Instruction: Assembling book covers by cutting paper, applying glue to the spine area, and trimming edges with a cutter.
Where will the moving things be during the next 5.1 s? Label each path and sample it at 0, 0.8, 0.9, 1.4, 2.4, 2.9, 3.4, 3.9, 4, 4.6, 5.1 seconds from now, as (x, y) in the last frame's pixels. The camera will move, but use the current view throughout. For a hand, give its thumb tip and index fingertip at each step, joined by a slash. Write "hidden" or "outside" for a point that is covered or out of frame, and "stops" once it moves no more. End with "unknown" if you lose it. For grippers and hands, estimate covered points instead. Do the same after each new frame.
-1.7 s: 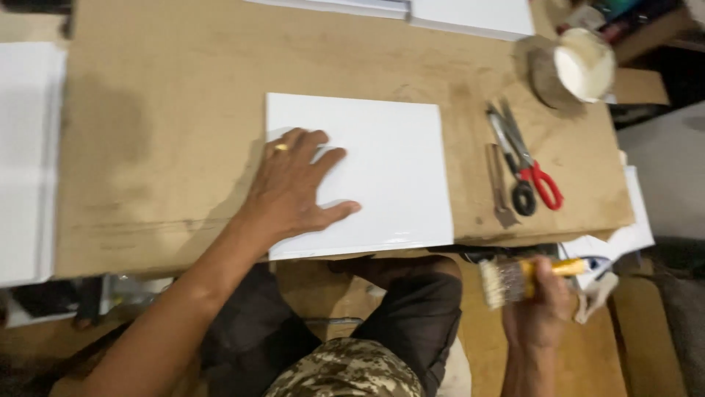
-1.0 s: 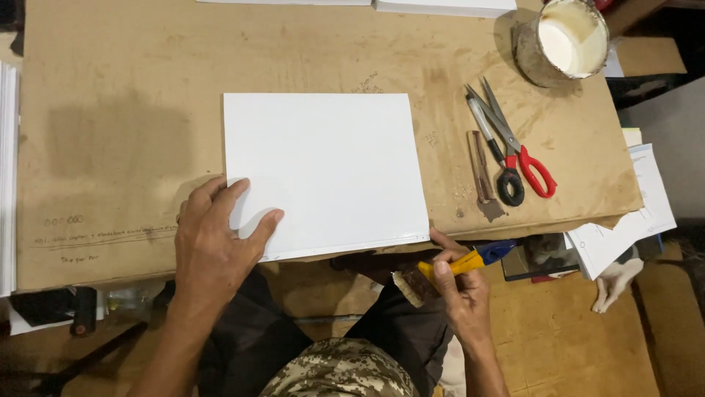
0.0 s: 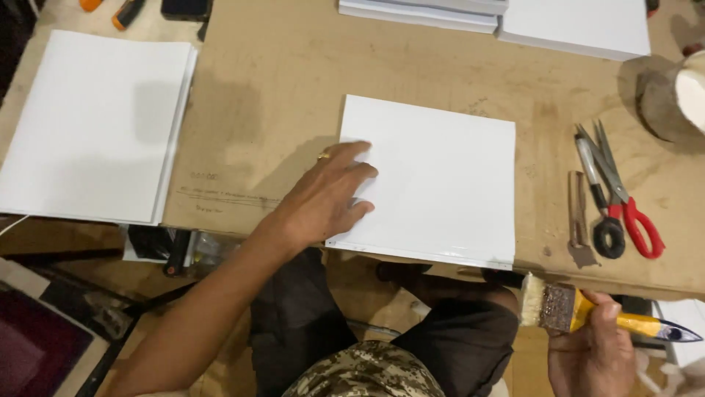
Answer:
yellow-handled glue brush: (600, 316) (446, 298) (391, 296) (447, 295) (365, 297) (618, 323) (623, 327) (289, 330) (303, 349) outside outside
left hand: (367, 207)/(365, 183) (382, 224)/(387, 171) (382, 224)/(386, 173) (383, 226)/(383, 178) (377, 228)/(383, 173) (376, 226)/(382, 172) (377, 227)/(386, 164) (379, 229)/(385, 171) (378, 229)/(385, 171) (372, 219)/(384, 172) (373, 219)/(381, 175)
right hand: (602, 302)/(581, 294) (425, 284)/(439, 271) (376, 283)/(390, 270) (404, 287)/(408, 276) (342, 279)/(349, 263) (563, 293)/(580, 292) (579, 292)/(592, 292) (287, 318)/(288, 310) (300, 339)/(304, 322) outside (529, 110)/(523, 105)

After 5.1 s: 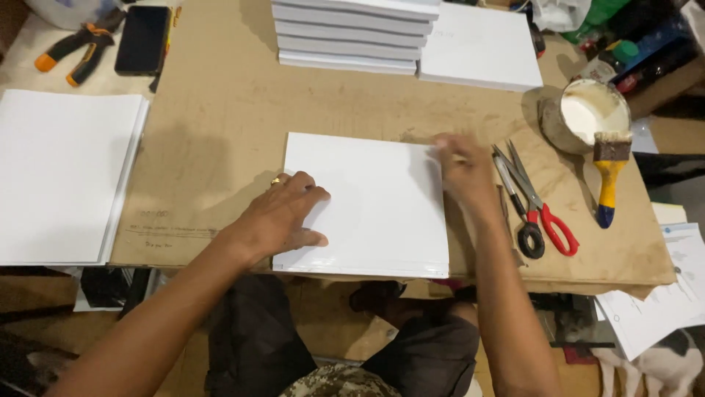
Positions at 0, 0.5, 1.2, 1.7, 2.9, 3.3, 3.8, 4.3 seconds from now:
white endpaper sheet: (363, 205) (364, 201) (477, 117) (482, 136) (482, 143) (502, 127) (443, 174) (428, 151)
white endpaper sheet: hidden hidden (357, 213) (360, 203) (115, 180) stops
left hand: (316, 240)/(323, 200) (318, 242)/(321, 200) (285, 162)/(271, 113) (303, 188)/(292, 137) (184, 144)/(172, 108) (473, 248)/(497, 199) (290, 207)/(295, 147) (296, 269)/(278, 227)
right hand: (444, 135)/(440, 132) (424, 153)/(433, 138) (498, 181)/(500, 181) (500, 199)/(497, 181) (523, 206)/(524, 187) (451, 260)/(458, 268) (558, 220)/(559, 236) (463, 205)/(460, 197)

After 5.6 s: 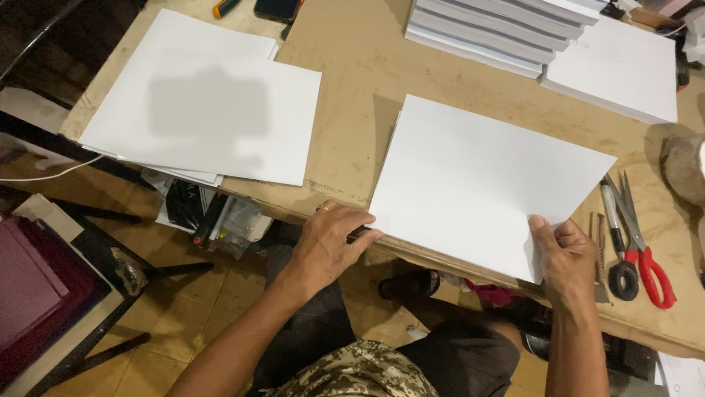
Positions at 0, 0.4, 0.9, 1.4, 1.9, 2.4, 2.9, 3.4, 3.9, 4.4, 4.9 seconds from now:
white endpaper sheet: (485, 185) (472, 191) (459, 193) (457, 194) (458, 192) (458, 192) (458, 192) (458, 192) (458, 192) (458, 192) (446, 177)
book block of printed pages: (463, 210) (463, 210) (463, 210) (463, 210) (463, 210) (463, 210) (463, 210) (463, 210) (463, 210) (463, 210) (446, 180)
left hand: (380, 236)/(374, 219) (381, 235)/(375, 222) (381, 235)/(377, 227) (380, 235)/(377, 227) (380, 238)/(379, 228) (480, 279)/(487, 268) (391, 237)/(404, 241) (370, 223)/(374, 229) (376, 232)/(380, 230) (388, 243)/(390, 234) (377, 203)/(389, 192)
right hand: (533, 218)/(538, 234) (531, 218)/(535, 216) (534, 229)/(546, 213) (535, 255)/(535, 249) (526, 285)/(528, 272) (518, 288)/(518, 277) (513, 277)/(519, 280) (471, 277)/(468, 264) (465, 275)/(458, 259) (622, 251)/(623, 243) (555, 211)/(562, 205)

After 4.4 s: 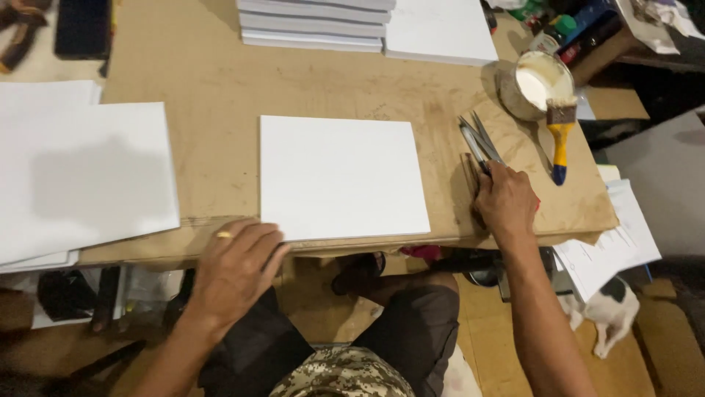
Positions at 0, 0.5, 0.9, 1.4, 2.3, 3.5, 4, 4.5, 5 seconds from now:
white endpaper sheet: (342, 178) (323, 167) (316, 167) (316, 167) (344, 184) stops
book block of printed pages: (342, 180) (323, 169) (316, 169) (316, 169) (344, 186) stops
silver and black pen: (475, 150) (466, 152) (346, 147) (386, 125) (451, 125) stops
flat brown folding stick: (470, 179) (470, 179) (470, 179) (470, 179) (470, 185) (428, 225) (311, 241) (293, 236) (471, 230)
left hand: (287, 249)/(284, 240) (264, 214)/(272, 200) (345, 255)/(329, 224) (344, 259)/(330, 226) (291, 244)/(284, 217) (278, 259)/(283, 188) (274, 267)/(281, 189) (282, 263)/(282, 181) (284, 271)/(284, 184)
right hand: (490, 180)/(489, 173) (422, 166)/(425, 159) (321, 154)/(321, 161) (363, 128)/(364, 144) (477, 194)/(489, 168) (431, 245)/(440, 218) (324, 282)/(317, 246) (305, 285)/(300, 237) (455, 255)/(468, 225)

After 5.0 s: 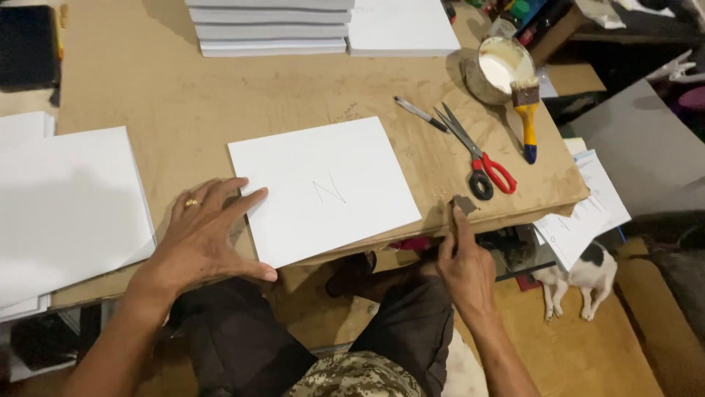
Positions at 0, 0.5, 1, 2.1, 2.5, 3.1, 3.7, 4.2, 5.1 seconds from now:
book block of printed pages: (323, 191) (323, 191) (328, 186) (315, 184) (314, 185) (310, 195) (317, 205) (356, 202) (361, 208)
red and black handled scissors: (479, 157) (479, 157) (479, 157) (509, 202) (476, 268) (442, 301) (438, 313) (420, 334) (417, 331)
flat brown folding stick: (454, 212) (356, 223) (427, 153) stops
left hand: (275, 278)/(264, 190) (274, 280)/(262, 190) (297, 268)/(307, 222) (270, 196)/(253, 187) (268, 268)/(271, 279) (284, 283)/(284, 273) (354, 270)/(337, 248) (399, 267)/(381, 250) (400, 275)/(383, 259)
right hand: (442, 238)/(451, 207) (372, 264)/(358, 220) (459, 163)/(459, 151) (491, 230)/(505, 230) (453, 287)/(455, 285) (422, 320)/(425, 320) (411, 336)/(420, 339) (417, 359)/(405, 370) (415, 355)/(404, 372)

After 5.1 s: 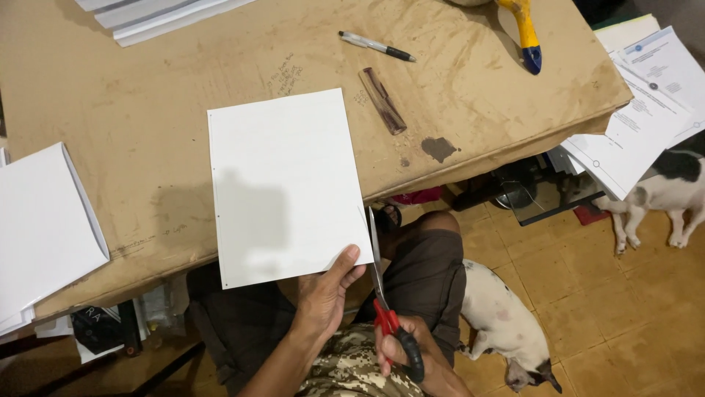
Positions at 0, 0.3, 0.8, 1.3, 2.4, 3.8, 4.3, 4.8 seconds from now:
book block of printed pages: (287, 186) (287, 187) (289, 188) (290, 187) (295, 214) (301, 243) (303, 244) (276, 203)
red and black handled scissors: (384, 309) (384, 310) (386, 311) (399, 314) (393, 311) (393, 322) (398, 315) (432, 290)
left hand: (356, 252)/(341, 235) (359, 252)/(343, 235) (358, 251)/(341, 233) (318, 251)/(312, 239) (326, 279)/(293, 253) (334, 302)/(301, 286) (339, 309)/(304, 286) (185, 282)/(219, 259)
right hand: (381, 336)/(377, 352) (373, 335)/(375, 348) (370, 339)/(385, 353) (401, 340)/(400, 355) (384, 341)/(401, 355) (373, 341)/(390, 348) (379, 334)/(373, 327) (413, 305)/(420, 321)

